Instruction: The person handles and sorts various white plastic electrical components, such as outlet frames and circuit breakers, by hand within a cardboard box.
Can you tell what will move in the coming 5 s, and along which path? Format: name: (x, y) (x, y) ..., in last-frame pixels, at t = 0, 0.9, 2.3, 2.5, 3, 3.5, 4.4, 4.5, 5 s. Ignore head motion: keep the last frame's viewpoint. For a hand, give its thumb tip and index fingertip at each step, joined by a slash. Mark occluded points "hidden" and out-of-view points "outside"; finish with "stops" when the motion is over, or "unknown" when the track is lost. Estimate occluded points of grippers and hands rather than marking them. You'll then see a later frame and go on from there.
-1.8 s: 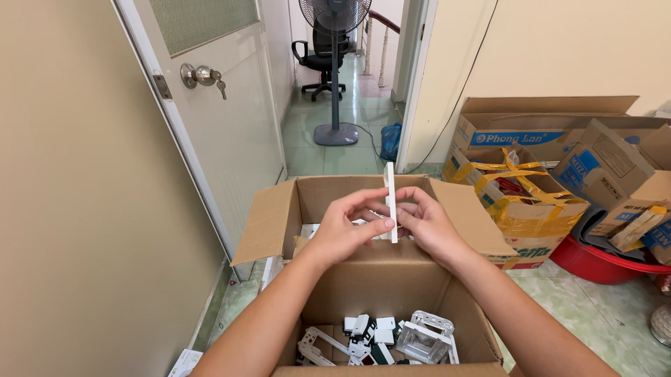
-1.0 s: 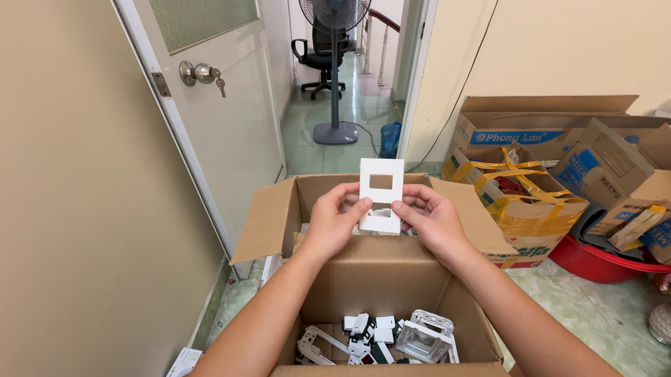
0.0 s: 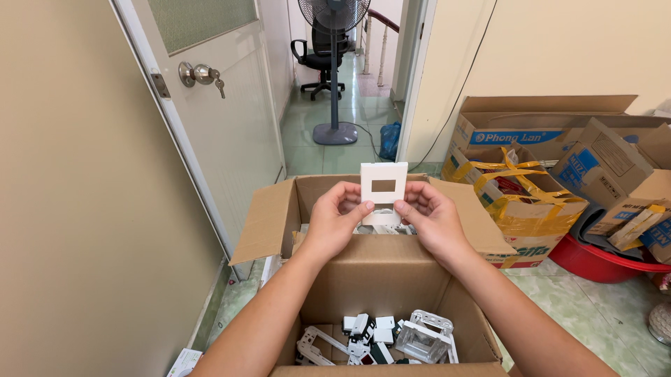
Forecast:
white two-hole faceplate: (383, 195) (382, 194) (385, 195) (377, 207) (380, 219) stops
white single-opening faceplate: (423, 341) (423, 341) (423, 341) (423, 341) (423, 341) (410, 325) (376, 192) stops
left hand: (372, 203)/(367, 193) (373, 204)/(364, 190) (365, 198)/(356, 182) (355, 195)/(347, 185) (360, 205)/(358, 198) (366, 211)/(366, 211) (366, 198)/(360, 190) stops
right hand: (394, 203)/(397, 188) (396, 200)/(402, 189) (400, 199)/(402, 190) (400, 198)/(396, 190) (398, 323)/(394, 305) (419, 304)/(420, 306) (391, 195)/(393, 187) stops

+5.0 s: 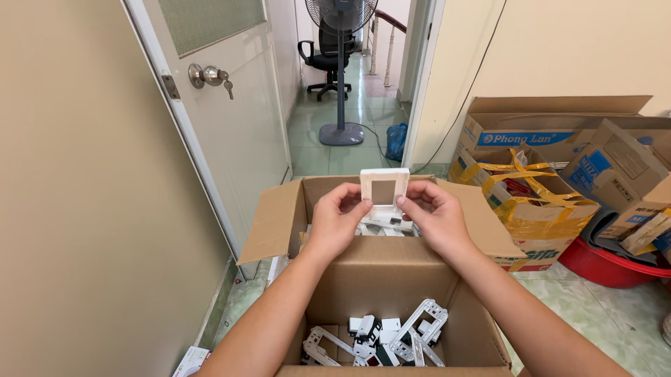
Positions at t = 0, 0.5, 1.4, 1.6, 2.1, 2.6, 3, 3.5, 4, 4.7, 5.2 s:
white single-opening faceplate: (384, 194) (388, 192) (386, 192) (384, 200) (387, 200) (395, 208) (386, 199) (383, 208) (386, 197) (387, 195) (393, 196)
left hand: (371, 203)/(372, 193) (375, 206)/(375, 192) (358, 186)/(370, 196) (365, 192)/(369, 190) (378, 204)/(374, 191) (396, 221)/(391, 195) (374, 203)/(370, 191) (374, 207)/(374, 195) (371, 198)/(367, 198) (373, 205)/(370, 182) (376, 207)/(376, 195)
right hand: (397, 199)/(399, 188) (400, 199)/(404, 186) (402, 198)/(399, 190) (412, 198)/(400, 189) (396, 209)/(399, 193) (395, 214)/(395, 198) (397, 205)/(400, 188) (383, 226)/(391, 201) (401, 197)/(404, 195) (401, 203)/(403, 188) (396, 205)/(402, 191)

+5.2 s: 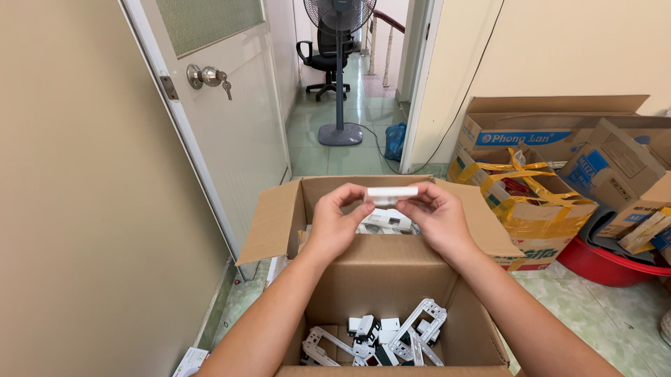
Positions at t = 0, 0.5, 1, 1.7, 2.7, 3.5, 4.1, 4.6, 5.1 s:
white single-opening faceplate: (391, 195) (388, 192) (382, 193) (382, 197) (391, 200) (387, 202) (390, 216) (379, 224) (379, 224)
white perforated mounting frame: (417, 329) (417, 329) (417, 329) (417, 329) (417, 329) (417, 329) (417, 329) (417, 329) (392, 320)
left hand: (374, 206)/(374, 194) (373, 207)/(376, 193) (368, 199)/(368, 186) (363, 193)/(365, 186) (398, 221)/(392, 196) (377, 209)/(380, 198) (357, 190)/(344, 190) (366, 202)/(359, 199) (364, 205)/(363, 203)
right hand: (394, 204)/(400, 191) (396, 203)/(399, 189) (405, 209)/(397, 186) (406, 202)/(397, 189) (397, 206)/(399, 195) (387, 217)/(393, 197) (401, 198)/(394, 196) (377, 295)/(368, 299) (407, 301)/(406, 306)

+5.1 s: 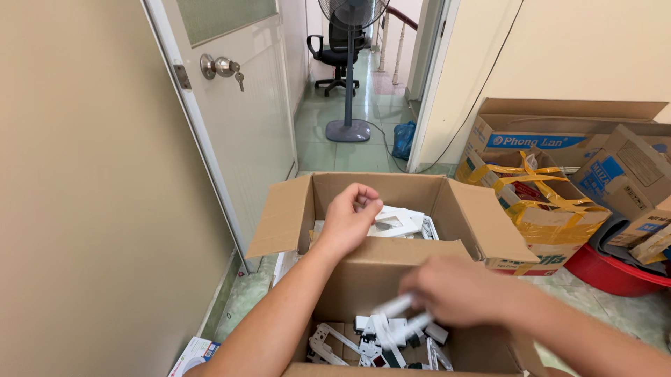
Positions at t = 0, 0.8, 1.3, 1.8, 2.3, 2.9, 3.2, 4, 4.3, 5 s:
white perforated mounting frame: (403, 320) (396, 196) (398, 194) (399, 202) (399, 194) (400, 194) (399, 197) (412, 203) (401, 199) (392, 205)
left hand: (378, 203)/(377, 200) (387, 201)/(386, 193) (384, 201)/(388, 190) (380, 206)/(387, 191) (385, 204)/(383, 193) (377, 187)/(388, 193) (383, 197)/(387, 190) (403, 222)/(414, 193) (402, 207)/(393, 185) (391, 208)/(389, 195)
right hand: (419, 302)/(417, 307) (406, 204)/(405, 193) (405, 203)/(406, 191) (407, 206)/(406, 192) (410, 202)/(412, 190) (415, 200)/(409, 187) (416, 200)/(409, 190) (402, 215)/(405, 195) (405, 211)/(412, 190) (394, 223)/(402, 201)

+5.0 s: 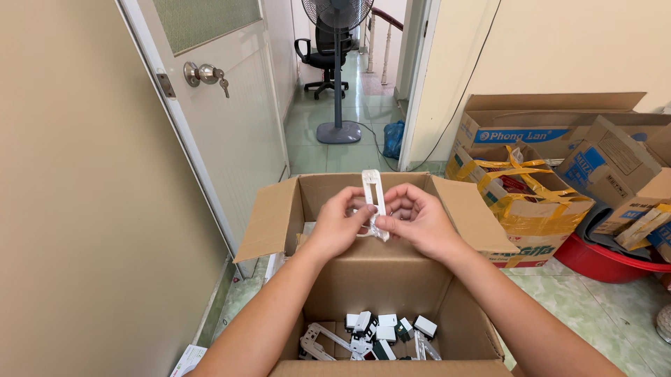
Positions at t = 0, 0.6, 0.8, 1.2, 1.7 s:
white perforated mounting frame: (374, 204) (380, 196) stops
left hand: (373, 207)/(371, 195) (369, 199)/(367, 197) (368, 198)/(370, 194) (368, 200)/(355, 174) (366, 203)/(367, 190)
right hand: (377, 221)/(384, 200) (389, 198)/(393, 197) (397, 195)/(393, 192) (390, 203)/(393, 186) (390, 204)/(394, 190)

